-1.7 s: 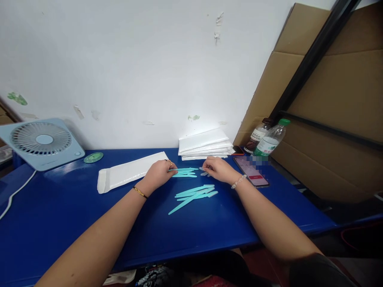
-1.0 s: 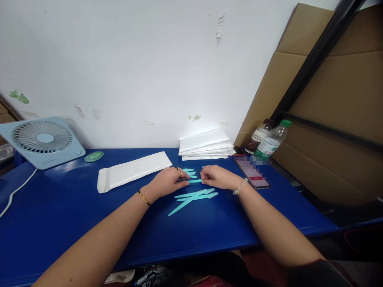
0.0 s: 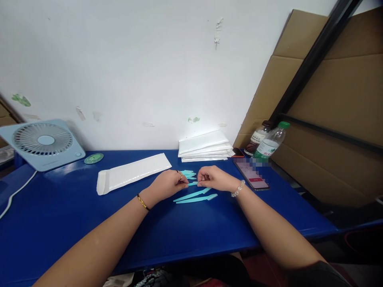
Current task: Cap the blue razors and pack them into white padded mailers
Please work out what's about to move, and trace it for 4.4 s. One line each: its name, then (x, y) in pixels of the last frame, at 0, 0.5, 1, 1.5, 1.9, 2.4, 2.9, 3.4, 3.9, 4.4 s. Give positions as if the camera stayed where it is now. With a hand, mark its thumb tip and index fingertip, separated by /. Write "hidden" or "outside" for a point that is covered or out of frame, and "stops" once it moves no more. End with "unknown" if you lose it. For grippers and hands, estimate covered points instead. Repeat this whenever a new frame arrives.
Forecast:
blue razor: hidden hidden hidden hidden hidden (191, 170) (190, 179) (186, 198) stops
blue razor: (197, 199) (197, 199) (197, 199) (193, 195) (189, 173) hidden hidden hidden hidden hidden
blue razor: (192, 195) (192, 195) (189, 177) hidden hidden hidden hidden hidden hidden hidden
blue razor: (190, 184) (182, 174) hidden hidden hidden hidden hidden hidden hidden hidden
left hand: (188, 185)/(188, 188) (180, 175)/(183, 169) (184, 178)/(184, 181) (192, 188)/(193, 185) (186, 176)/(185, 183) (186, 174)/(185, 178) (191, 184)/(187, 188) (180, 179)/(179, 177) (181, 176)/(179, 178) (185, 179)/(183, 181)
right hand: (199, 185)/(201, 184) (207, 191)/(205, 185) (203, 178)/(205, 178) (208, 195)/(208, 193) (208, 169)/(207, 169) (208, 158)/(208, 163) (197, 171)/(199, 175) (219, 182)/(216, 180) (211, 174)/(209, 174) (202, 176)/(200, 177)

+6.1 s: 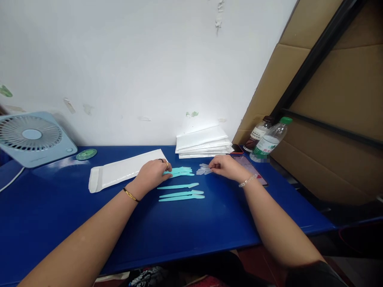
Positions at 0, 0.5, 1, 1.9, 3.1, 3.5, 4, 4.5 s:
blue razor: hidden (178, 177) (179, 178) (181, 189) stops
blue razor: hidden hidden hidden (181, 173) (184, 178) (182, 184) stops
left hand: (171, 174)/(170, 174) (171, 177)/(169, 179) (173, 179)/(170, 182) (174, 175)/(174, 173) (178, 178)/(173, 182) (176, 175)/(176, 175) (174, 174)/(171, 176) (177, 177)/(174, 179)
right hand: (211, 170)/(209, 171) (205, 171)/(204, 174) (199, 175)/(197, 177) (205, 173)/(203, 172) (197, 180)/(200, 179) (202, 170)/(202, 169) (201, 171)/(200, 173) (196, 175)/(196, 177)

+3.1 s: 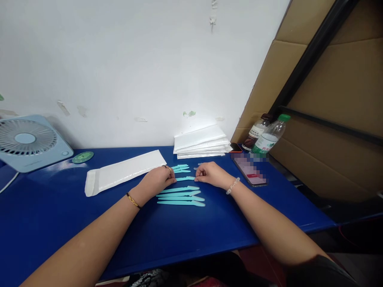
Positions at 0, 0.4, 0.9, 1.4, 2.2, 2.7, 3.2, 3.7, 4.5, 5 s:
blue razor: hidden (176, 171) (177, 176) (180, 177) (177, 184) stops
blue razor: hidden hidden hidden hidden (177, 172) (179, 174) (180, 180) stops
left hand: (176, 179)/(172, 183) (174, 176)/(174, 176) (172, 175)/(169, 177) (176, 178)/(172, 180) (169, 172)/(167, 174) (173, 175)/(171, 176) (165, 165)/(165, 164) (164, 166)/(165, 167) (169, 166)/(169, 167) (172, 168)/(171, 169)
right hand: (196, 181)/(199, 180) (201, 170)/(200, 169) (200, 172)/(199, 174) (194, 175)/(195, 177) (203, 175)/(203, 174) (195, 174)/(196, 174) (209, 164)/(205, 163) (205, 168)/(204, 170) (198, 163)/(200, 165) (197, 165)/(198, 167)

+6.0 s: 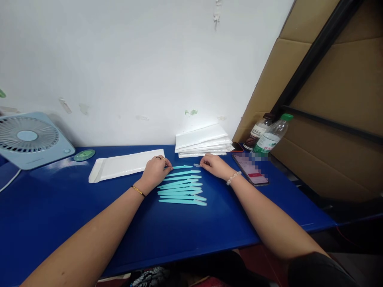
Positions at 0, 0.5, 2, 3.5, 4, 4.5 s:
white padded mailer: (124, 165) (124, 165) (140, 181) (153, 172) (154, 176) (162, 178)
bunch of blue razors: hidden (182, 188) (202, 152) (202, 170) (194, 176) (200, 177)
left hand: (171, 168)/(170, 169) (176, 171)/(173, 170) (141, 169)/(131, 168) (176, 178)/(180, 157) (179, 192)/(184, 161) (141, 147)/(150, 153)
right hand: (202, 165)/(201, 167) (196, 170)/(194, 171) (196, 159)/(198, 162) (212, 178)/(212, 176) (200, 187)/(191, 165) (214, 158)/(204, 158)

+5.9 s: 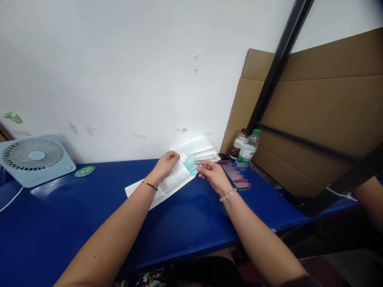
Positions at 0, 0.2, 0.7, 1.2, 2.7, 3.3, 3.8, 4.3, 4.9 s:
white padded mailer: (166, 183) (172, 181) (186, 156) (182, 162) (158, 210) (157, 211) (145, 172) (133, 165) (137, 164)
white padded mailer: (196, 147) (196, 147) (196, 147) (196, 147) (196, 147) (196, 147) (196, 147) (196, 147) (171, 147)
bunch of blue razors: (190, 165) (190, 155) (189, 129) (194, 139) hidden hidden hidden hidden hidden
left hand: (181, 155)/(179, 160) (179, 147)/(177, 152) (174, 130)/(174, 135) (174, 136)/(174, 140) (168, 234)/(168, 238) (166, 249)/(171, 239) (137, 230)/(132, 209) (139, 226)/(138, 208) (157, 201)/(152, 189)
right hand: (196, 169)/(197, 166) (199, 157)/(200, 154) (203, 136)/(202, 129) (191, 135)/(195, 136) (177, 222)/(175, 224) (174, 246)/(177, 235) (168, 173)/(166, 172) (157, 159)/(158, 152) (188, 153)/(184, 147)

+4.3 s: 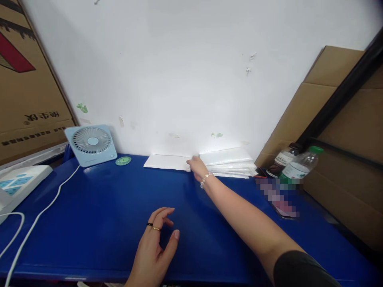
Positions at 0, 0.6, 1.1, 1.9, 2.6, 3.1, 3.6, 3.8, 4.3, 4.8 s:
white padded mailer: (225, 156) (215, 152) (196, 177) (185, 144) (128, 198) stops
bunch of blue razors: hidden hidden hidden (216, 201) (229, 212) (238, 213) stops
blue razor: hidden hidden hidden hidden (197, 183) (203, 184) (220, 198) (216, 193) (216, 189) (211, 189)
left hand: (175, 231)/(174, 210) (195, 209)/(186, 193) (194, 161)/(181, 155) (203, 125)/(185, 107) (176, 197)/(176, 174) (202, 192)/(203, 182) (212, 199)/(208, 195) (212, 193)/(213, 191) (211, 190)/(208, 195) (204, 188)/(205, 183)
right hand: (190, 160)/(190, 153) (226, 161)/(221, 153) (209, 214)/(208, 177) (210, 201)/(204, 188) (216, 199)/(208, 191) (226, 190)/(220, 187) (222, 199)/(220, 196) (219, 195)/(217, 194) (221, 190)/(219, 191) (223, 189)/(224, 188)

